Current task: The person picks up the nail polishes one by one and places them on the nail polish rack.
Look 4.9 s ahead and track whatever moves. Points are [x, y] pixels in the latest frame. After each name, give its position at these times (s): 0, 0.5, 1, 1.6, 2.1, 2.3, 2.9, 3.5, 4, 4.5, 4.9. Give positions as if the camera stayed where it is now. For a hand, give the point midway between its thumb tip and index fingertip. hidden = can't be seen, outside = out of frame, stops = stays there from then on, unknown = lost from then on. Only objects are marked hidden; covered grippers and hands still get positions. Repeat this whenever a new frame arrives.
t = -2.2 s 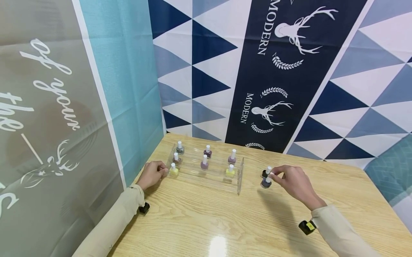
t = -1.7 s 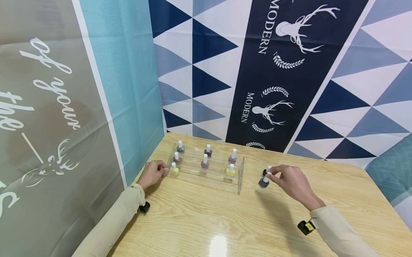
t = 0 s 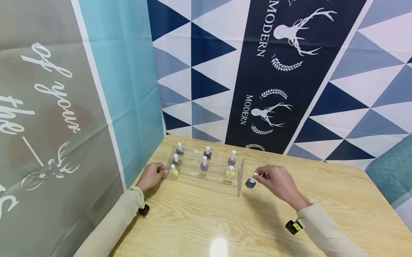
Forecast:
dark blue nail polish bottle: [251, 182] [247, 182] [242, 182] [234, 181] [229, 180] [227, 180] [223, 179] [219, 177] [216, 175] [211, 175] [208, 174]
right hand: [261, 177] [256, 177] [251, 176] [242, 175] [238, 174] [236, 174] [232, 173] [227, 171] [223, 171] [218, 170] [215, 170]

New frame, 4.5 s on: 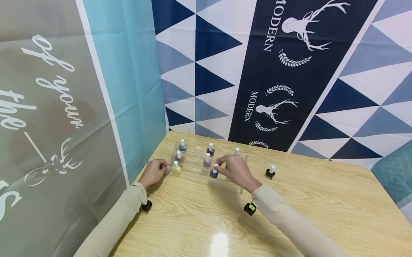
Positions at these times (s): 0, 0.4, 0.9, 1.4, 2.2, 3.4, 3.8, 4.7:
dark blue nail polish bottle: [214, 172] [211, 172] [209, 173] [207, 175] stops
right hand: [221, 167] [218, 167] [216, 168] [214, 170] [212, 171] [239, 163] [252, 163] [279, 166]

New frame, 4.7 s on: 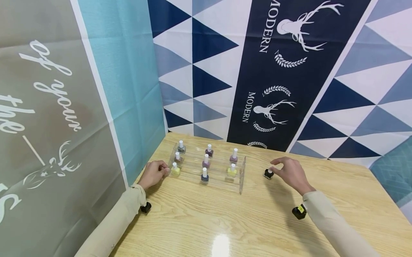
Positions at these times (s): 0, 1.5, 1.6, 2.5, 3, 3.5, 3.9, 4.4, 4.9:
black nail polish bottle: [269, 173] [268, 172] [269, 172] [271, 173] [269, 173] [267, 175] [265, 176] [264, 177] [262, 178]
right hand: [277, 166] [277, 168] [278, 168] [279, 169] [277, 169] [274, 171] [274, 172] [273, 173] [270, 174]

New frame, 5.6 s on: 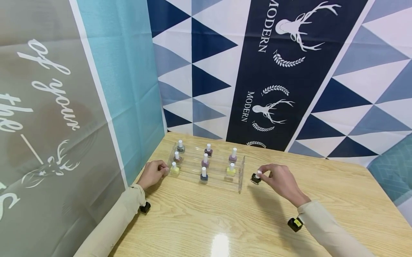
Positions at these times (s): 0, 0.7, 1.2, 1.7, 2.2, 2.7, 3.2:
black nail polish bottle: [256, 178] [251, 178] [248, 177] [247, 176] [239, 176] [234, 178] hidden
right hand: [265, 174] [260, 174] [257, 173] [255, 172] [247, 174] [242, 175] unknown

